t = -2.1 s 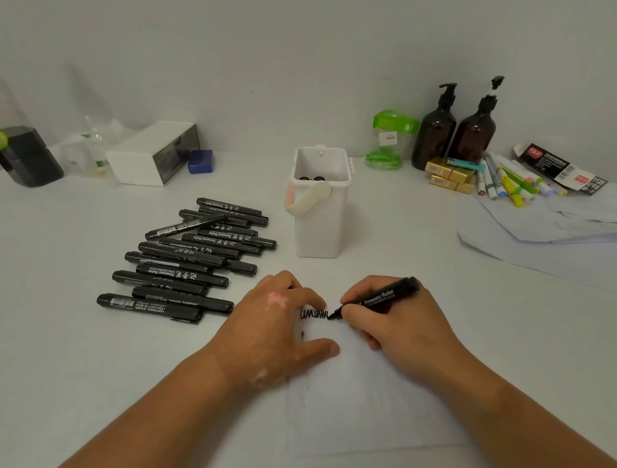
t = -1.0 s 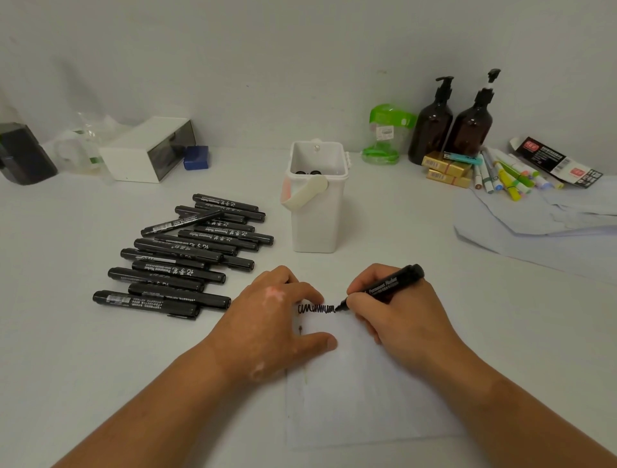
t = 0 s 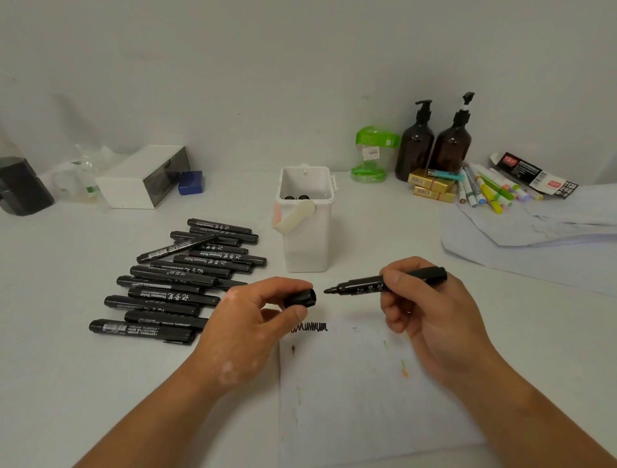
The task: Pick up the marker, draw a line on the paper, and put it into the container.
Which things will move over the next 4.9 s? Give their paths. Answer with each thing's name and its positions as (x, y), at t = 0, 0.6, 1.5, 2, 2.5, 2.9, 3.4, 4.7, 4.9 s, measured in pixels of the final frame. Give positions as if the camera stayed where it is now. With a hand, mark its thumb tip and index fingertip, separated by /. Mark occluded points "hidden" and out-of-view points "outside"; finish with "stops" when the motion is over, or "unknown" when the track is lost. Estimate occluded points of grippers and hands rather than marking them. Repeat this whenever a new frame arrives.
black permanent marker: (386, 283) (342, 304) (346, 306) (321, 293) (317, 310) (368, 286) (351, 131) (307, 198) hidden
left hand: (305, 309)/(312, 284) (307, 307)/(311, 308) (307, 306)/(300, 315) (313, 296)/(324, 278) (324, 317)/(326, 305) (314, 308)/(316, 298) (298, 298)/(301, 294) stops
right hand: (386, 277)/(382, 281) (352, 307)/(356, 300) (352, 308)/(363, 310) (348, 311)/(344, 307) (348, 303)/(339, 287) (407, 275)/(397, 269) (365, 103)/(362, 99) (284, 205)/(312, 200) (284, 208)/(310, 200)

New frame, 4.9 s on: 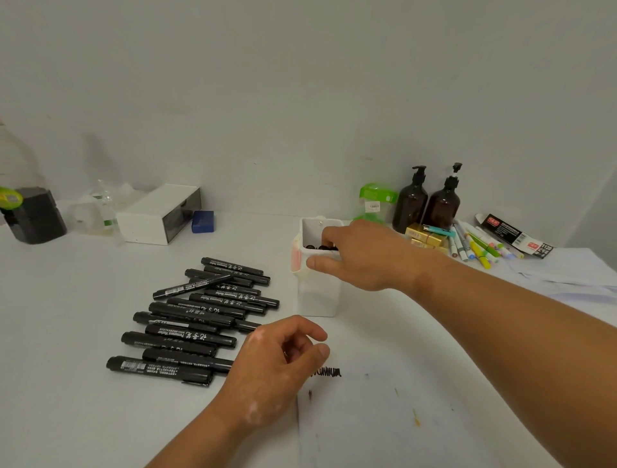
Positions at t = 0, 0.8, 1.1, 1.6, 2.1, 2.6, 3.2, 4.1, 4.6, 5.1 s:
black permanent marker: (159, 371) (159, 371) (159, 371) (158, 382) (321, 380) (367, 346) (372, 354) (408, 341) (384, 357) (387, 359)
left hand: (326, 344)/(327, 340) (325, 351)/(328, 347) (230, 368)/(245, 357) (192, 392)/(209, 374) (324, 350)/(324, 308) (326, 351)/(342, 335) (363, 367)/(359, 371) (355, 393)/(340, 343) (354, 399)/(340, 356) (353, 398)/(340, 354)
right hand: (307, 257)/(328, 250) (376, 349)/(378, 352) (366, 372)/(370, 375) (369, 371)/(373, 376) (366, 369)/(366, 369) (380, 344)/(383, 336) (368, 357)/(360, 356) (390, 342)/(378, 342) (361, 362)/(360, 357) (361, 364)/(361, 362)

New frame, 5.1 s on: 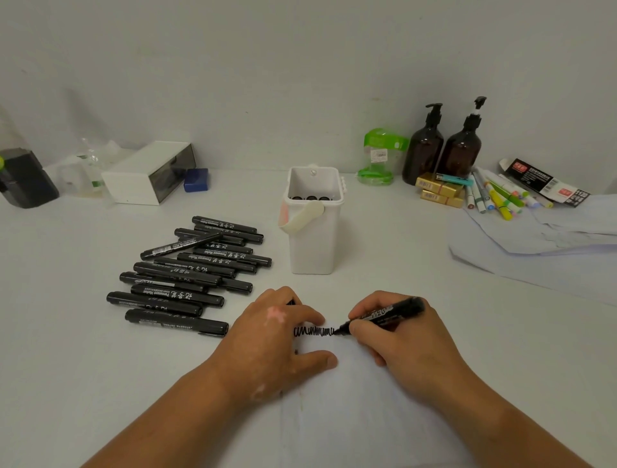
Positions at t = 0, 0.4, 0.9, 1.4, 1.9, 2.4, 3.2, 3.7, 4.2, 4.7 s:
black permanent marker: (381, 317) (384, 312) (387, 312) (402, 306) (412, 285) (388, 293) (357, 314) (363, 315) (321, 290) (318, 313)
left hand: (342, 356)/(332, 312) (342, 358)/(329, 314) (341, 359)/(330, 314) (340, 356)/(330, 314) (284, 306)/(290, 268) (305, 301)/(323, 290) (316, 311)/(317, 316) (325, 319)/(325, 318) (320, 290)/(327, 275) (338, 326)/(342, 301)
right hand: (352, 322)/(352, 320) (357, 318)/(357, 321) (358, 317)/(360, 318) (375, 312)/(372, 314) (398, 283)/(385, 280) (391, 291)/(380, 288) (369, 329)/(361, 316) (374, 329)/(367, 317) (350, 329)/(337, 315) (347, 303)/(342, 282)

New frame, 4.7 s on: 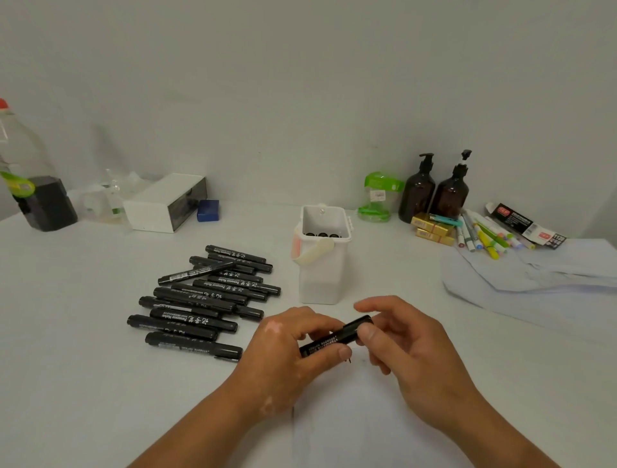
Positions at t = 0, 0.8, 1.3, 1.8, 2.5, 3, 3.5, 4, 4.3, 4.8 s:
black permanent marker: (333, 339) (321, 209) (314, 221) (308, 231) stops
black permanent marker: (194, 346) (194, 346) (194, 346) (194, 346) (194, 346) (196, 345) (258, 340) (336, 324) (340, 334) (363, 341)
left hand: (350, 351)/(352, 329) (309, 313)/(313, 316) (312, 313)/(314, 316) (311, 313)/(312, 317) (309, 329)/(315, 330) (209, 369)/(225, 343) (278, 334)/(285, 327) (319, 315)/(330, 308) (312, 342)/(325, 320) (365, 350)/(359, 351)
right hand: (359, 329)/(353, 311) (330, 181)/(326, 182) (304, 216)/(308, 227) (317, 195)/(317, 209) (364, 356)/(364, 361) (367, 353)/(370, 359) (369, 354)/(372, 359) (363, 359)/(367, 332) (373, 335)/(377, 325) (359, 349)/(358, 341)

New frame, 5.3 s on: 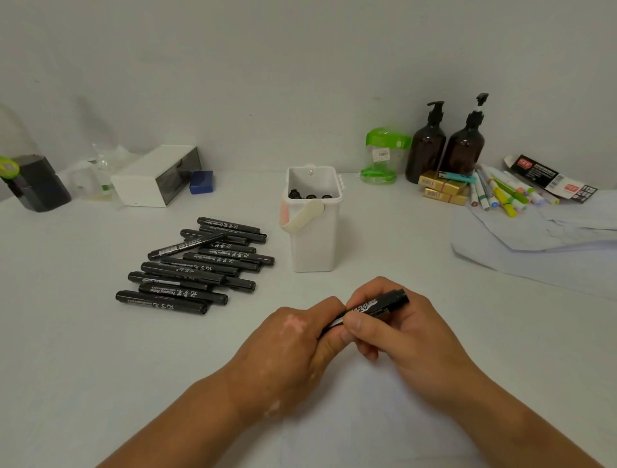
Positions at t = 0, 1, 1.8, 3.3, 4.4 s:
black permanent marker: (359, 312) (424, 282) (383, 309) (395, 305) (400, 283)
left hand: (358, 320)/(352, 333) (355, 355)/(339, 300) (348, 362)/(334, 310) (348, 364)/(334, 313) (318, 299)/(326, 284)
right hand: (351, 318)/(349, 316) (417, 281)/(392, 278) (352, 317)/(352, 311) (366, 316)/(366, 317) (401, 285)/(392, 280)

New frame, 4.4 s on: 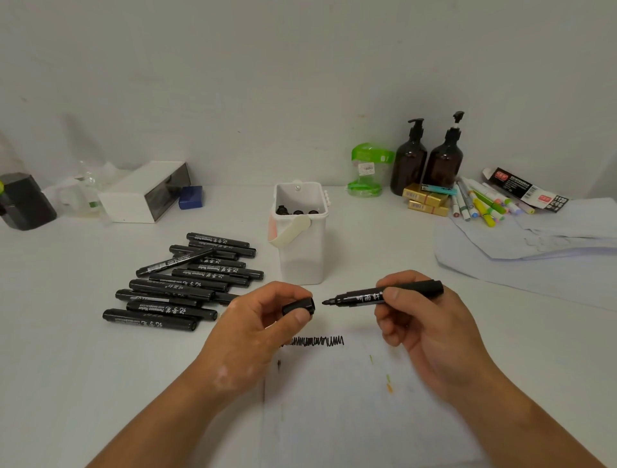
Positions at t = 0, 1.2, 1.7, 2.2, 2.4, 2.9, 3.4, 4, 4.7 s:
black permanent marker: (384, 294) (347, 317) (346, 317) (308, 297) (312, 305) (327, 329) (363, 186) (291, 196) hidden
left hand: (306, 313)/(313, 298) (314, 324)/(303, 321) (316, 323)/(303, 321) (319, 319)/(326, 299) (314, 314)/(325, 305) (314, 328)/(327, 328) (279, 290)/(284, 295) (276, 292)/(280, 298) (281, 294)/(284, 302)
right hand: (385, 296)/(376, 292) (353, 323)/(368, 321) (351, 322)/(365, 319) (339, 337)/(340, 323) (333, 332)/(331, 329) (353, 332)/(346, 316) (399, 166)/(387, 163) (293, 179)/(292, 184) (267, 170)/(297, 204)

